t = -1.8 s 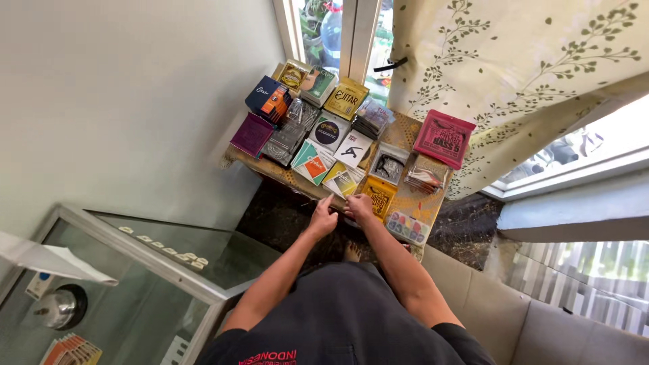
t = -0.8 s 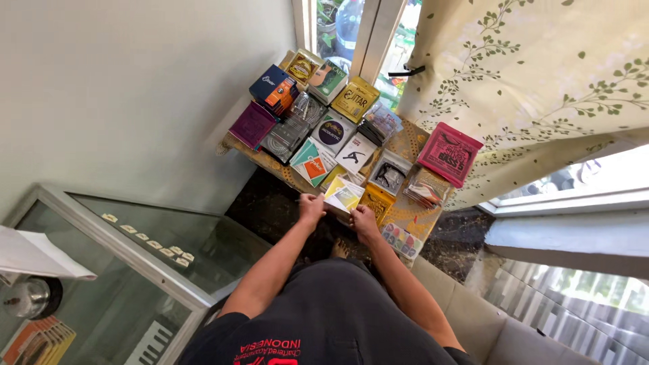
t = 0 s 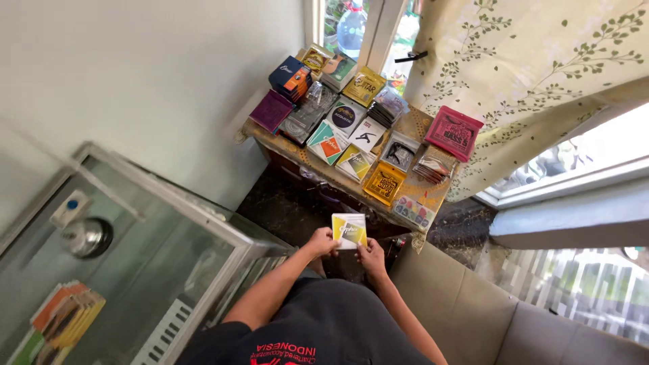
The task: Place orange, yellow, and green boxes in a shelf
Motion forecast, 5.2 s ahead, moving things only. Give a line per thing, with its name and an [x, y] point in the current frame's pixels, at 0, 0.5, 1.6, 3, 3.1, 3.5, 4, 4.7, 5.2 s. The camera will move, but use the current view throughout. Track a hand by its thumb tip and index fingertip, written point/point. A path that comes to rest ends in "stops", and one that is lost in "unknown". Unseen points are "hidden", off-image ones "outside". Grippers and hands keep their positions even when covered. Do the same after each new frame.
yellow and white guitar string pack: [349, 230] [318, 291] [204, 330] [111, 270] [109, 271] [102, 264] [100, 260] [111, 260] [111, 260]
left hand: [341, 242]/[338, 237] [316, 310]/[310, 307] outside outside outside outside outside outside outside
right hand: [359, 242]/[361, 240] [329, 306]/[334, 293] [202, 359]/[212, 331] [105, 334]/[91, 304] [103, 337]/[92, 303] [96, 331]/[93, 299] [93, 331]/[90, 297] [151, 337]/[150, 310] outside/[260, 359]

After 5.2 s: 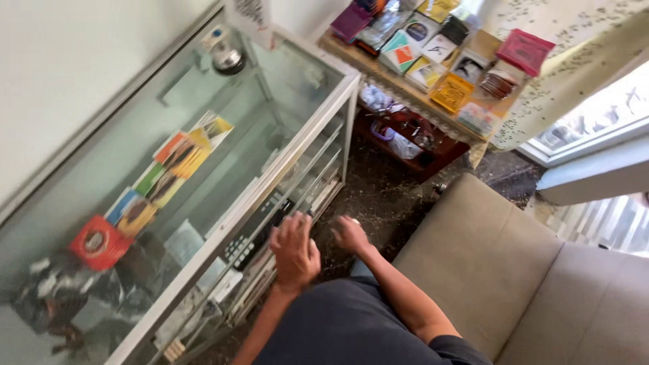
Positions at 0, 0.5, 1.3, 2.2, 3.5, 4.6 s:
yellow and white guitar string pack: [425, 74] [425, 74] [425, 74] [427, 70] [430, 71] [425, 116]
left hand: [311, 242]/[310, 216] [371, 209]/[375, 198] [424, 96]/[417, 84] [425, 79]/[415, 63] [422, 84]/[423, 82] [420, 111]/[418, 116]
right hand: [331, 234]/[333, 221] [389, 194]/[388, 193] [432, 95]/[435, 94] [436, 75]/[436, 77] [441, 59]/[451, 60] [436, 119]/[436, 121]

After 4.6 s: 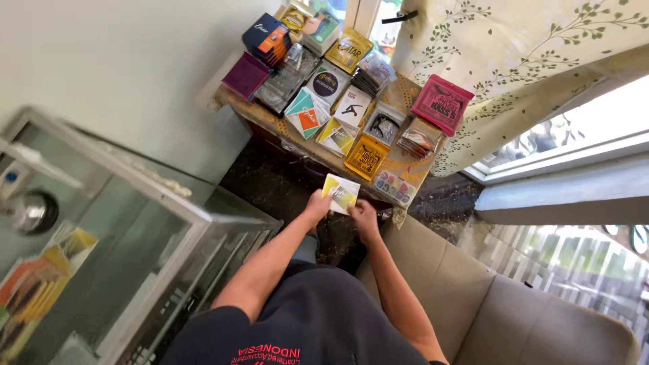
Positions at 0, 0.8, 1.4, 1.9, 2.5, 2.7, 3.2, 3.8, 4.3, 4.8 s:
yellow and white guitar string pack: [340, 194] [246, 296] [120, 302] [91, 283] [66, 261] [60, 258] [55, 251] [50, 251] [67, 249] [67, 249]
left hand: [331, 194]/[331, 197] [254, 310]/[250, 308] [119, 334]/[127, 326] outside outside outside outside outside outside [219, 358]/[225, 345]
right hand: [349, 204]/[351, 202] [266, 299]/[263, 291] [152, 302]/[163, 286] [103, 290]/[109, 287] [82, 270]/[80, 273] [63, 276]/[84, 256] [61, 272]/[79, 254] [49, 282]/[66, 260] [101, 299]/[105, 282] [283, 326]/[284, 325]

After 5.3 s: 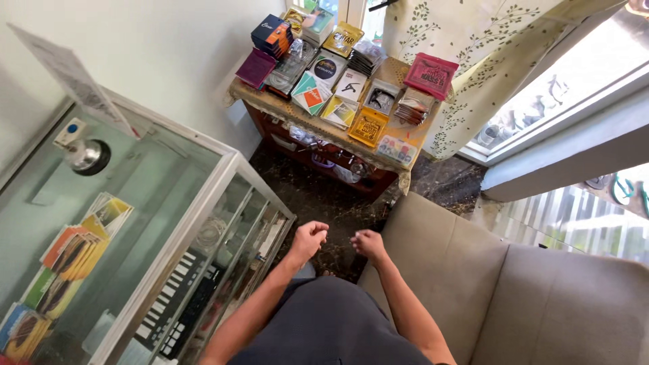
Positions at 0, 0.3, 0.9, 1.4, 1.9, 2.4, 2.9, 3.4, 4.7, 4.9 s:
yellow and white guitar string pack: [340, 113] [340, 113] [340, 113] [344, 108] [349, 125] [339, 175] [298, 228] [223, 261] [125, 224] [120, 222]
left hand: [324, 233]/[327, 228] [330, 187]/[331, 179] [342, 129]/[333, 116] [344, 127]/[335, 114] [337, 135]/[331, 131] [335, 185]/[330, 184] [298, 243]/[294, 240] [230, 280]/[228, 277] [174, 281]/[163, 264] [171, 311]/[149, 289]
right hand: [356, 232]/[355, 232] [361, 186]/[360, 186] [353, 127]/[359, 122] [350, 114]/[358, 116] [356, 134]/[357, 139] [352, 179]/[352, 180] [314, 232]/[311, 225] [247, 258]/[247, 254] [145, 218]/[147, 216] [139, 215]/[142, 211]

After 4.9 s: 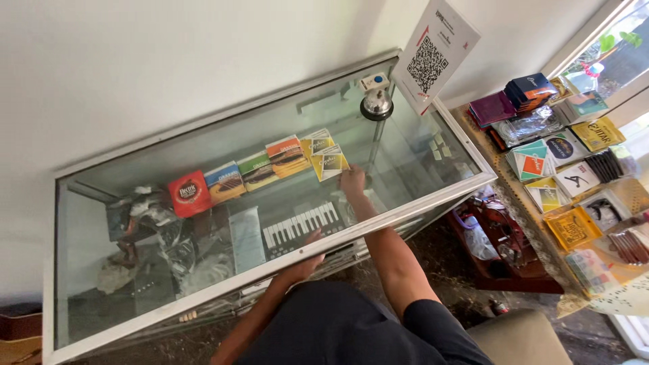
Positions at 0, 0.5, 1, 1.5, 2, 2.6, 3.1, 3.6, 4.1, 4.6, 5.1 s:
yellow and white guitar string pack: [329, 163] [323, 156] [320, 149] [319, 147] [318, 146] stops
left hand: [327, 255]/[322, 226] [321, 263]/[316, 240] [305, 278]/[313, 262] [304, 281]/[311, 266] [303, 280]/[310, 265] [311, 274]/[317, 264] [367, 285]/[375, 282] [460, 298]/[467, 295] [515, 241]/[519, 230] [539, 214]/[536, 196] [538, 206]/[536, 193]
right hand: [346, 168]/[346, 166] [330, 164]/[341, 160] [329, 159]/[340, 157] [328, 158]/[339, 151] [322, 159]/[338, 150] [331, 207]/[331, 210] [411, 302]/[409, 300] [483, 310]/[480, 309] [537, 259]/[536, 259] [550, 215]/[552, 218] [549, 208]/[547, 211]

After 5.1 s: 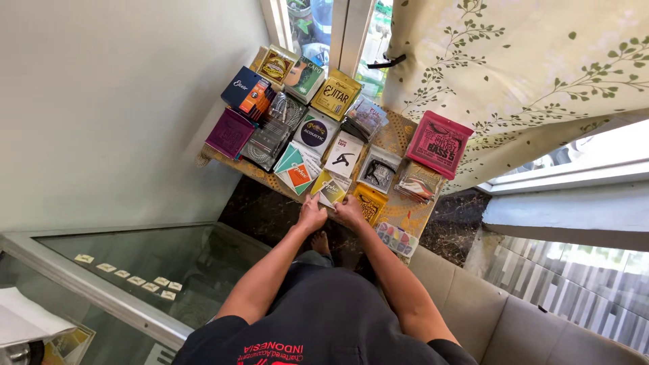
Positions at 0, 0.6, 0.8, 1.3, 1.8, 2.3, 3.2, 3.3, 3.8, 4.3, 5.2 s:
yellow and white guitar string pack: [331, 189] [326, 218] [325, 247] [308, 325] outside outside outside outside outside outside [58, 347]
left hand: [325, 209]/[320, 191] [316, 222]/[315, 222] [318, 254]/[315, 252] [306, 339]/[302, 331] outside outside outside outside outside outside outside
right hand: [335, 203]/[339, 200] [332, 233]/[338, 230] [333, 259]/[337, 259] [319, 339]/[323, 333] outside outside outside outside outside outside outside

